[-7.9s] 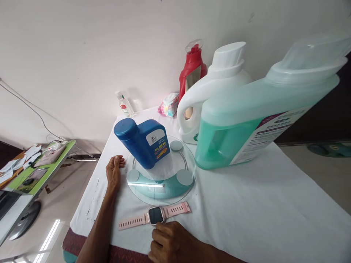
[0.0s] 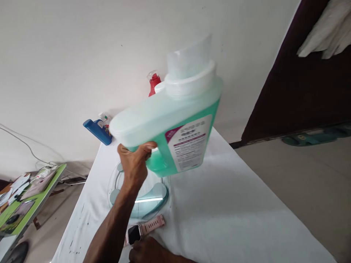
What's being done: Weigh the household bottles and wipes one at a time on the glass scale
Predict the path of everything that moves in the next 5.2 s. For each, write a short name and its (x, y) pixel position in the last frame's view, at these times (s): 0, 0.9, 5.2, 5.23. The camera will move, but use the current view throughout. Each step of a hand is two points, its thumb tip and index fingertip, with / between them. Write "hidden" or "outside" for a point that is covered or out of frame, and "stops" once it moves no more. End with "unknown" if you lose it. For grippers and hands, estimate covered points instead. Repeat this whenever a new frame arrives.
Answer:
translucent bottle of green detergent: (170, 128) (113, 159) (97, 125) (97, 125)
white detergent jug: (160, 88) (160, 88) (144, 121) (139, 127)
left hand: (152, 138)/(142, 155) (99, 163)/(96, 179) (127, 123)/(119, 140) (121, 128)/(114, 144)

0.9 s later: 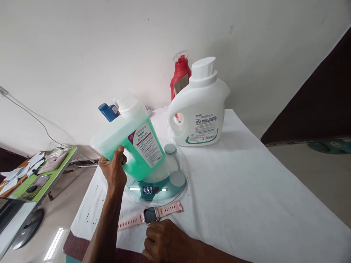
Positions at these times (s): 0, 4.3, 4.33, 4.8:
translucent bottle of green detergent: (133, 142) (126, 102) stops
white detergent jug: (200, 110) (175, 103) (169, 109) (131, 146)
left hand: (123, 144)/(118, 160) (164, 100)/(149, 120) (157, 105)/(143, 125) (114, 146)/(109, 160)

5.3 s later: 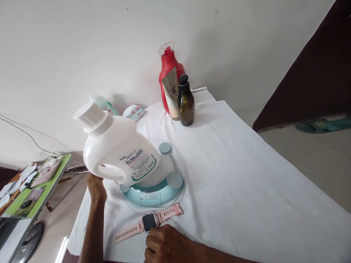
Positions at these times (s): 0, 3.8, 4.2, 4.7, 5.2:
dark olive pump bottle: (186, 104) (160, 130) (132, 162) stops
left hand: (97, 165)/(101, 171) (161, 116)/(152, 119) (130, 155)/(124, 152) (99, 162)/(109, 155) (111, 167)/(115, 170)
right hand: (143, 257)/(154, 258) (137, 255)/(146, 250) (145, 261)/(153, 258) (148, 258)/(155, 259) (146, 257)/(157, 261)

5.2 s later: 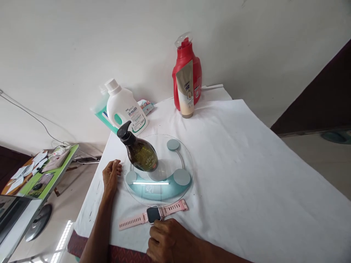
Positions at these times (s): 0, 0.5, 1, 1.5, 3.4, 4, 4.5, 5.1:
dark olive pump bottle: (141, 153) (141, 153) (127, 152) hidden (104, 126) stops
beige conditioner tube: (185, 89) (185, 89) (185, 89) (185, 89) (141, 110) (130, 142) stops
left hand: (118, 159)/(121, 162) (119, 161)/(113, 150) (137, 156)/(126, 151) unknown
right hand: (149, 246)/(159, 251) (148, 246)/(158, 249) (149, 246)/(159, 248) (146, 243)/(161, 248) (142, 244)/(153, 243) (149, 246)/(158, 249) stops

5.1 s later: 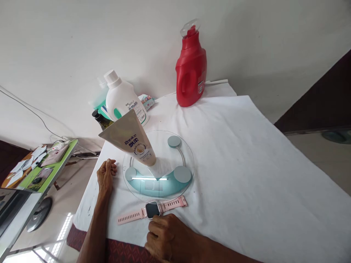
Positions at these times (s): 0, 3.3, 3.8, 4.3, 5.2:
red detergent bottle: (191, 70) (138, 120) (135, 141) stops
left hand: (110, 158)/(115, 162) (117, 118)/(110, 143) (118, 144)/(114, 161) (98, 153)/(110, 159) (96, 157)/(107, 155)
right hand: (149, 240)/(158, 246) (144, 243)/(152, 238) (144, 240)/(153, 241) (149, 240)/(156, 244) (149, 240)/(157, 246)

